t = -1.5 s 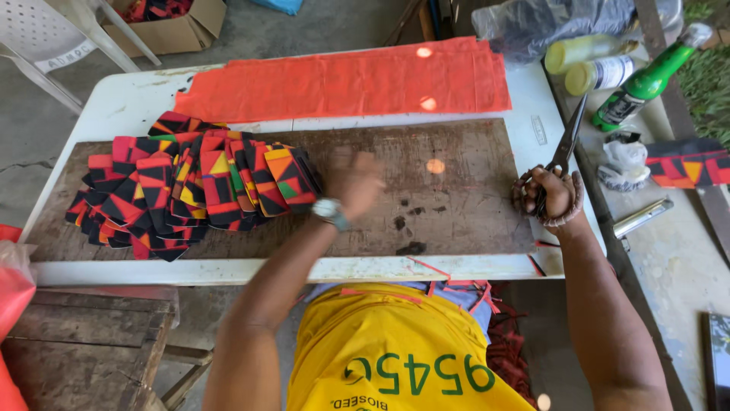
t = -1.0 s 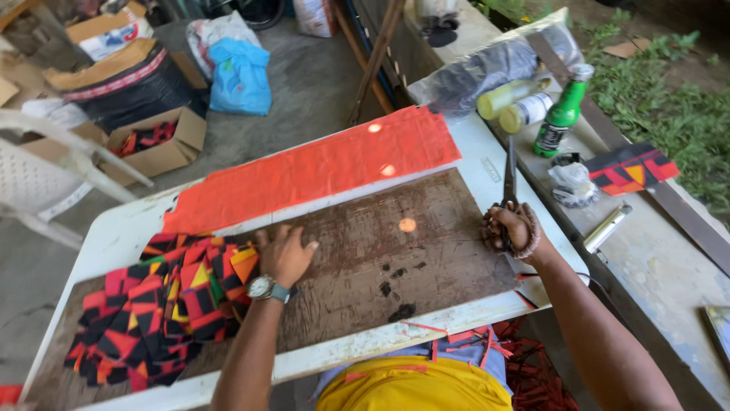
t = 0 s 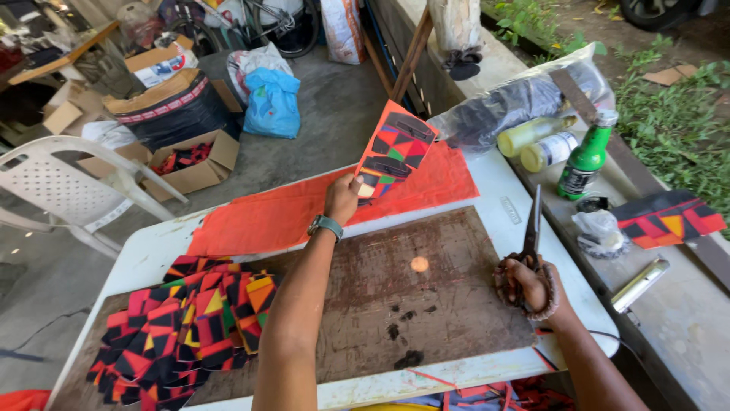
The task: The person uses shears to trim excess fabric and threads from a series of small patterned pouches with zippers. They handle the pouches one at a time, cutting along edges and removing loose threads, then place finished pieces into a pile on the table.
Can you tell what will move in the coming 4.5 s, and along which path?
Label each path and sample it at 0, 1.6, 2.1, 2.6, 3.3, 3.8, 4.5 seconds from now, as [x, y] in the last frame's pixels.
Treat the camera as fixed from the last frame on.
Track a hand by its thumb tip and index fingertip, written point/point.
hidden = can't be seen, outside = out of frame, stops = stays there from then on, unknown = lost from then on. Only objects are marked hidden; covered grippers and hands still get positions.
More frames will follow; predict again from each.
large black shears with wrapped handles: [529, 253] [541, 258] [542, 263] [548, 252] [560, 253] [568, 248] [566, 298]
long orange-backed strip of patterned pouch panels: [342, 196] [420, 226] [413, 263] [406, 302] [400, 279] [406, 271] [422, 300]
left hand: [362, 179]/[355, 188] [337, 214]/[341, 201] unknown
right hand: [512, 261]/[515, 282] [517, 268]/[514, 275] [520, 271]/[514, 282] [521, 262]/[517, 268] [536, 256]/[532, 263] [540, 253]/[536, 262] [534, 314]/[527, 326]

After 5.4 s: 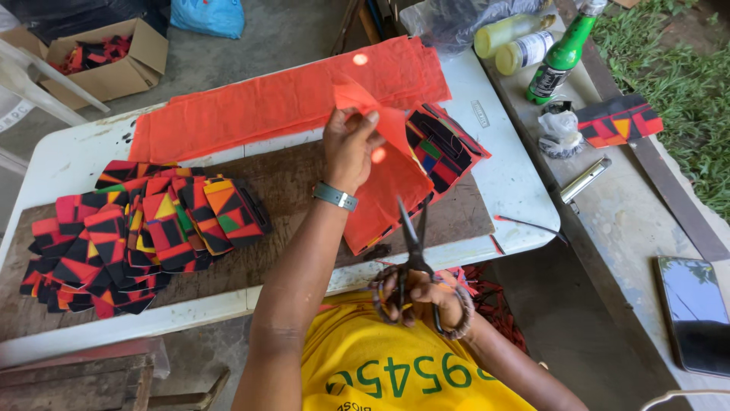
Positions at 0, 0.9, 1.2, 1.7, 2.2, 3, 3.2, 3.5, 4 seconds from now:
large black shears with wrapped handles: [415, 256] [413, 246] [379, 251] [353, 251] [339, 265] [457, 243] [455, 245] [458, 260] [461, 260]
long orange-backed strip of patterned pouch panels: [405, 171] [397, 163] [373, 169] [371, 167] [347, 169] [272, 220] [260, 229] [254, 238] [254, 238]
left hand: [372, 119]/[364, 111] [309, 197]/[325, 183] [329, 198]/[328, 181] [288, 188]/[274, 158] [273, 204]/[273, 181] unknown
right hand: [419, 292]/[391, 288] [407, 274]/[396, 256] [377, 290]/[364, 271] [351, 284]/[336, 276] [342, 299]/[325, 291] [465, 273]/[447, 279] [464, 275]/[445, 281] [463, 285]/[443, 291] [465, 288]/[445, 293]

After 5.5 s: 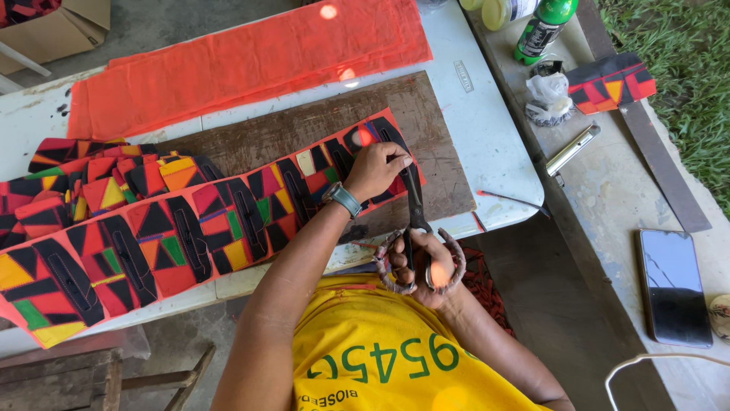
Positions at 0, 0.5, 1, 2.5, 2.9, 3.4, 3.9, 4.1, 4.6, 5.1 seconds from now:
large black shears with wrapped handles: [416, 215] [415, 216] [460, 226] [479, 201] [473, 200] [475, 201] [460, 200] [456, 197] [465, 191] [458, 199]
left hand: [408, 160]/[405, 160] [408, 152]/[408, 157] [398, 189]/[397, 192] [380, 198]/[388, 188] [383, 199]/[382, 197] [386, 195]/[390, 181] [396, 193]/[395, 186] stops
right hand: [416, 229]/[402, 248] [419, 232]/[404, 251] [459, 246]/[446, 259] [492, 206]/[500, 192] [491, 205]/[495, 190] [489, 207]/[499, 193] [483, 204]/[495, 189] [480, 198]/[494, 187] [484, 193]/[506, 184] [487, 186]/[494, 185]

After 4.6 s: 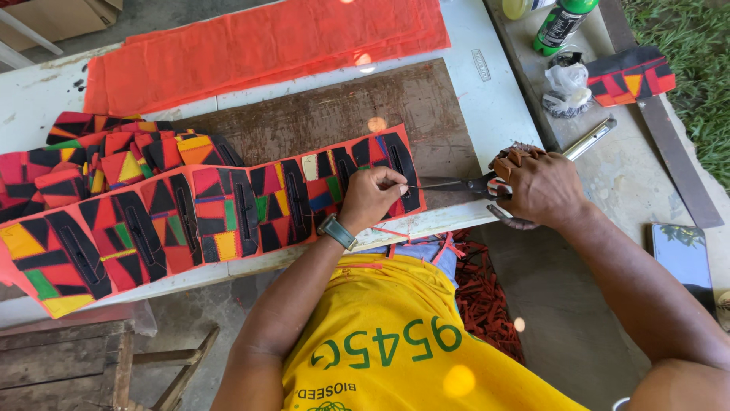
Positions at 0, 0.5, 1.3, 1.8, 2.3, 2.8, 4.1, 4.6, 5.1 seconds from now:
large black shears with wrapped handles: [476, 185] [467, 193] [526, 208] [475, 228] [462, 229] [461, 227] [505, 222] [523, 197] [507, 204]
long orange-backed strip of patterned pouch panels: [217, 213] [217, 213] [296, 220] [294, 198] [273, 212] stops
left hand: [406, 186]/[403, 183] [407, 184]/[407, 180] [468, 177]/[474, 162] [406, 180]/[401, 157] [419, 175]/[413, 177] [417, 173]/[414, 173] [415, 179]/[419, 171] [420, 176]/[419, 173] [416, 183]/[413, 186]
right hand: [495, 188]/[517, 180] [498, 181]/[505, 181] [510, 233]/[508, 238] [469, 249]/[466, 267] [456, 249]/[450, 265] [456, 247]/[452, 264] [491, 239]/[495, 245] [505, 213]/[515, 218] [492, 220]/[500, 223]

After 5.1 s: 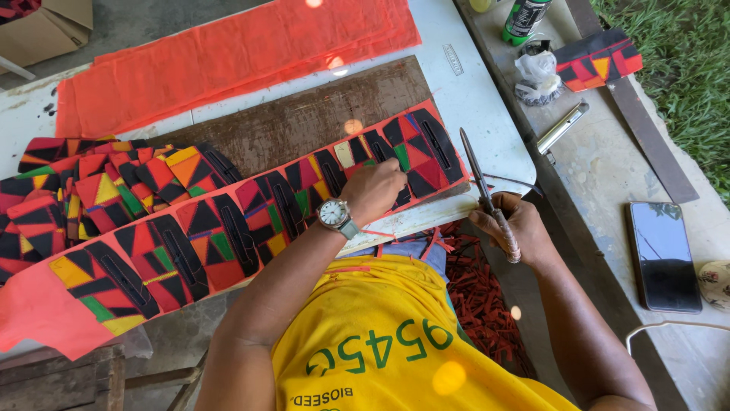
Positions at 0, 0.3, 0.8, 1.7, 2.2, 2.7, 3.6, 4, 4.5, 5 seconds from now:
large black shears with wrapped handles: [485, 198] [483, 195] [475, 179] [459, 181] [464, 173] [463, 173] [472, 168] [513, 185] [448, 224] [441, 225]
long orange-backed strip of patterned pouch panels: [249, 225] [249, 225] [249, 225] [249, 225] [249, 225] [249, 225] [249, 225] [252, 228] [306, 193] [309, 185]
left hand: [395, 183]/[393, 186] [412, 187]/[405, 192] [395, 185]/[389, 185] [394, 177]/[392, 179] [391, 184]/[389, 183] [393, 185]/[385, 184] [416, 216]/[416, 217] [312, 175]/[288, 160] [366, 145]/[353, 134] [410, 179]/[403, 181]
right hand: [471, 215]/[480, 217] [471, 216]/[482, 219] [506, 187]/[502, 167] [489, 165]/[499, 164] [481, 175]/[491, 158] [492, 163]/[487, 151] [501, 156]/[497, 150] [513, 201]/[522, 187] [443, 253]/[443, 266] [444, 252]/[439, 264]

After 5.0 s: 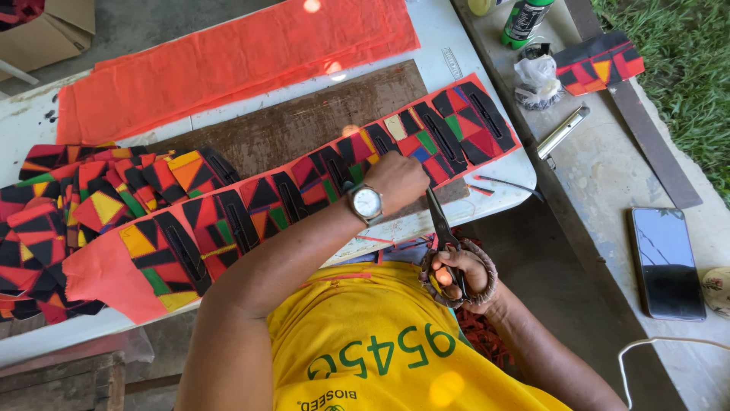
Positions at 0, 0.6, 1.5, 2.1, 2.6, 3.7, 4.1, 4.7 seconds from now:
large black shears with wrapped handles: [441, 227] [443, 230] [451, 226] [434, 234] [426, 222] [433, 235] [429, 225] [425, 222]
left hand: [410, 181]/[404, 183] [405, 162]/[400, 162] [402, 179]/[398, 184] [405, 187]/[400, 187] [400, 187]/[395, 188] [411, 182]/[408, 184] [401, 178]/[397, 174] [399, 176]/[394, 175]
right hand: [445, 254]/[440, 267] [451, 253]/[434, 267] [451, 245]/[443, 259] [444, 255]/[431, 276] [436, 238]/[423, 262] [443, 255]/[434, 276] [442, 241]/[427, 267] [430, 241]/[426, 265]

